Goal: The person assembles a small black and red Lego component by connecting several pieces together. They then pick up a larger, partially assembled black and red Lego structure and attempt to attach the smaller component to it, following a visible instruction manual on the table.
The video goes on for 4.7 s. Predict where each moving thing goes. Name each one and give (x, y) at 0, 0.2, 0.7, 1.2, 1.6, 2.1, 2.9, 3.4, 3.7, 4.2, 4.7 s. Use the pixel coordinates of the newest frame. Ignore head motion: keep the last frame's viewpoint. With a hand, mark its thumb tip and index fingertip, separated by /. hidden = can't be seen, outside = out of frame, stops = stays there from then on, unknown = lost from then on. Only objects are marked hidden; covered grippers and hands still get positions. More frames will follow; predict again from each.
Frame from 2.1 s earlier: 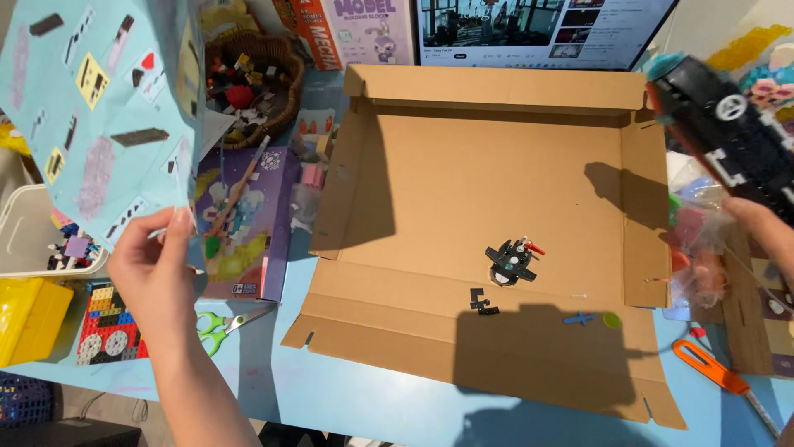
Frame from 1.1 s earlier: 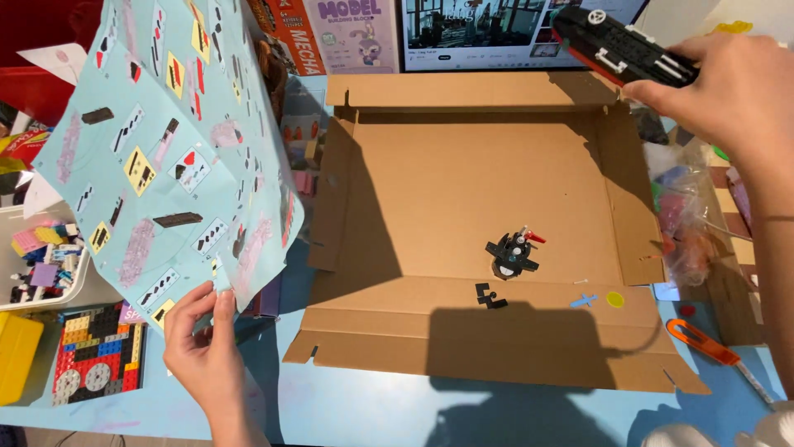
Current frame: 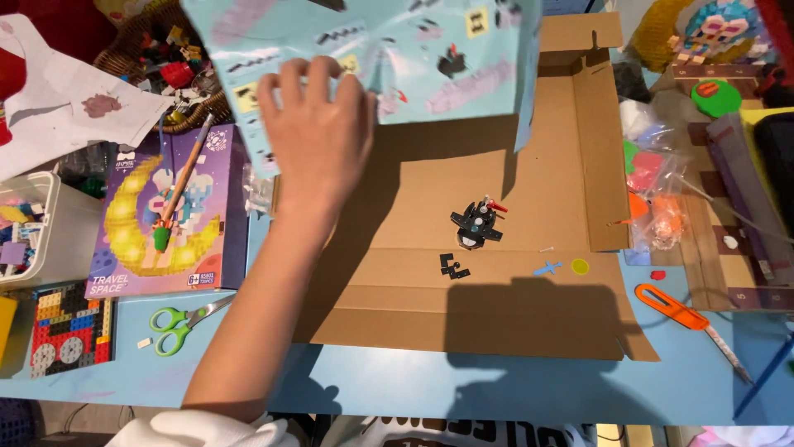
light blue instruction sheet: (378, 50) (460, 54) (511, 26) (493, 30) (488, 41) stops
black and red Lego submarine hull: hidden hidden (503, 92) (470, 117) (476, 117) (476, 117) (469, 114) (471, 124) (472, 126) (483, 124) (483, 124)
left hand: (367, 87)/(345, 91) (419, 128)/(412, 127) (439, 154)/(437, 133) (422, 177)/(418, 143) (424, 176)/(415, 142) (421, 173)/(416, 150) (419, 179)/(417, 158) (419, 177)/(417, 158) (419, 177)/(417, 162) (419, 171)/(420, 163) (413, 166)/(418, 129)

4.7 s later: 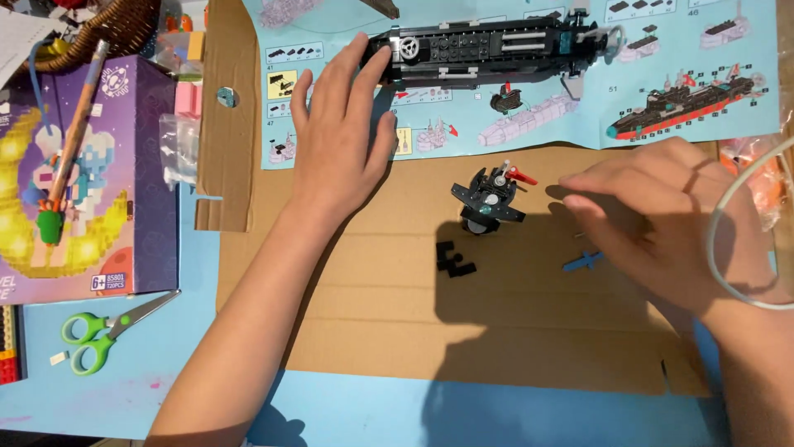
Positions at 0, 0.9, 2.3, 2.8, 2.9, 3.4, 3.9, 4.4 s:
thin gray Lego antenna rod: (579, 233) (581, 229) (560, 175) hidden hidden hidden hidden hidden
left hand: (381, 115)/(386, 55) (387, 109)/(388, 60) (437, 178)/(439, 106) (441, 163)/(440, 98) (441, 166)/(441, 101) (440, 168)/(441, 98) (431, 169)/(437, 101) (428, 154)/(438, 103)
right hand: (574, 202)/(569, 180) (599, 234)/(590, 221) (579, 176)/(577, 174) (579, 176)/(571, 154) (585, 175)/(568, 154) (585, 173)/(568, 156) stops

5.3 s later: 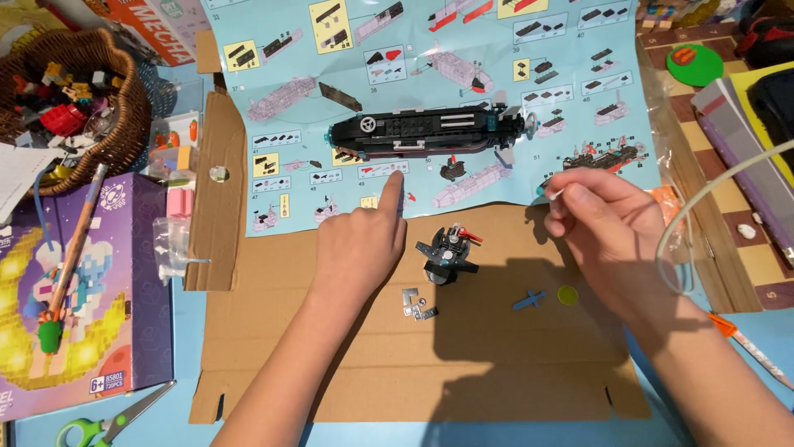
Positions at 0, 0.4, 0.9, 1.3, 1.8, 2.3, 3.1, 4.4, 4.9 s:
small black Lego tower with red flag: (447, 253) (447, 253) (447, 258) (450, 273) (446, 282) (447, 283) (455, 273) (418, 293) (418, 293)
thin gray Lego antenna rod: (555, 196) (520, 221) (500, 229) (483, 237) (468, 252) (470, 255) (484, 232) stops
left hand: (390, 220)/(393, 175) (390, 221)/(392, 176) (457, 288)/(435, 244) (441, 280)/(450, 256) (436, 280)/(449, 267) (433, 284)/(451, 268) (451, 302)/(453, 236) (350, 249)/(365, 211) (353, 250)/(366, 211)
right hand: (569, 191)/(552, 184) (536, 214)/(521, 207) (474, 246)/(456, 238) (496, 229)/(485, 218) (481, 246)/(468, 238) (482, 249)/(469, 243) (498, 229)/(489, 222) (492, 231)/(486, 226) (491, 231)/(484, 227)

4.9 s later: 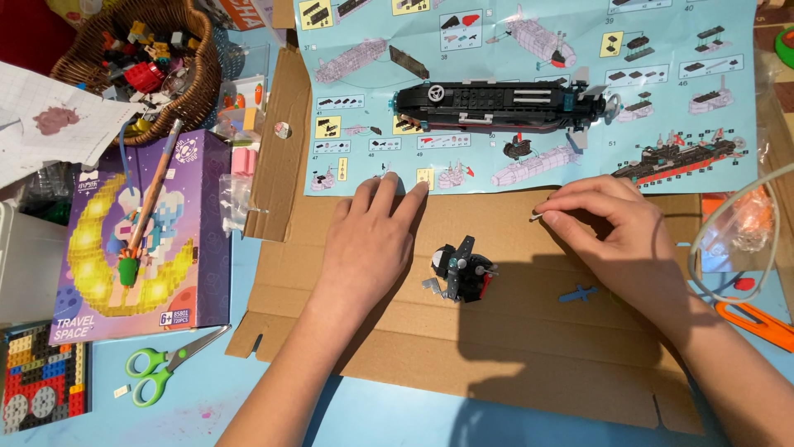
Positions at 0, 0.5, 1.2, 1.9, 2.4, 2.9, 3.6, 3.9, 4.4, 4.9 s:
small black Lego tower with red flag: (463, 271) (463, 271) (463, 271) (463, 271) (463, 271) (466, 272) (450, 233) stops
thin gray Lego antenna rod: (536, 217) (536, 217) (533, 217) (536, 210) (556, 229) (532, 232) (532, 232) (532, 232) (532, 232) hidden
left hand: (402, 223)/(419, 184) (401, 228)/(417, 189) (402, 231)/(421, 194) (399, 231)/(401, 178) (415, 311)/(426, 247) (460, 311)/(463, 258) (380, 287)/(370, 238) (399, 394)/(379, 350) unknown
right hand: (549, 216)/(542, 211) (545, 216)/(543, 207) (545, 216)/(537, 207) (552, 204)/(550, 202) (563, 215)/(548, 205) (639, 194)/(615, 182) (636, 235)/(622, 225) (601, 339)/(575, 343) (519, 288)/(505, 252) (484, 279)/(487, 196)

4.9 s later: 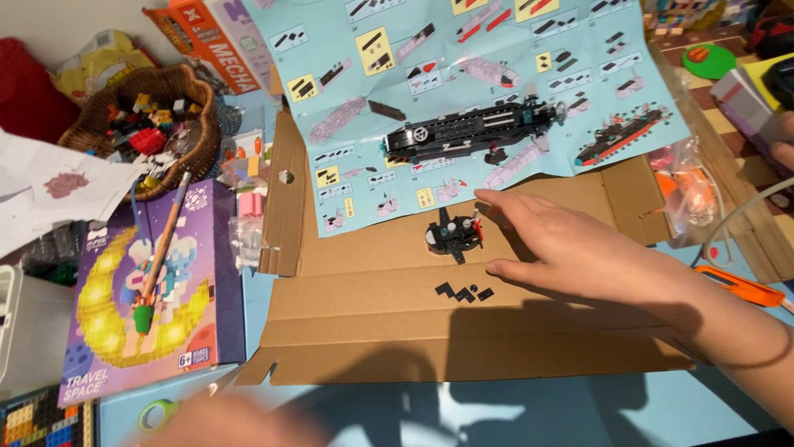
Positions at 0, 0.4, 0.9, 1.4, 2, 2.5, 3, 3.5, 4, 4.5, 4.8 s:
black and red Lego submarine hull: (469, 132) (469, 132) (479, 126) (439, 104) (386, 153) (422, 190) (409, 174) (417, 178) (420, 193) (451, 221) (465, 234)
small black Lego tower with red flag: (453, 235) (451, 236) (475, 235) (512, 206) (518, 186) (582, 132) (587, 131) (593, 127) (601, 128) (582, 150) (530, 198)
right hand: (491, 268)/(480, 199) (466, 257)/(451, 216) (486, 252)/(475, 217) (522, 225)/(519, 191) (527, 202)/(531, 192) (608, 142)/(572, 148) (618, 142)/(566, 141) (626, 135)/(570, 134) (617, 146)/(580, 133) (589, 181)/(577, 152) (538, 231)/(541, 183)

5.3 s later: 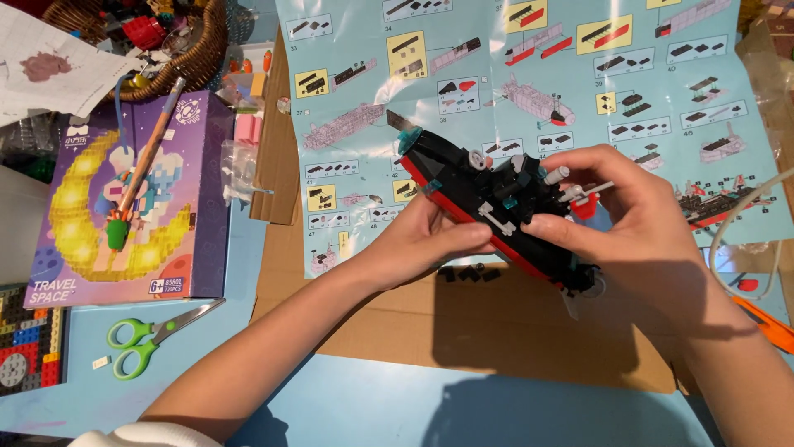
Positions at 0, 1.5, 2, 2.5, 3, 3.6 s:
black and red Lego submarine hull: (494, 221) (496, 200) (498, 196) (496, 202) (497, 200) (503, 204)
small black Lego tower with red flag: (531, 190) (548, 185) (552, 184) (552, 194) (552, 195) (564, 192)
left hand: (484, 226)/(498, 194) (494, 224)/(495, 174) (498, 225)/(501, 174) (496, 234)/(498, 185) (499, 233)/(502, 190) (501, 221)/(510, 172)
right hand: (533, 223)/(544, 172) (561, 210)/(557, 169) (567, 213)/(556, 143) (570, 221)/(560, 154) (570, 222)/(560, 154) (581, 205)/(553, 152)

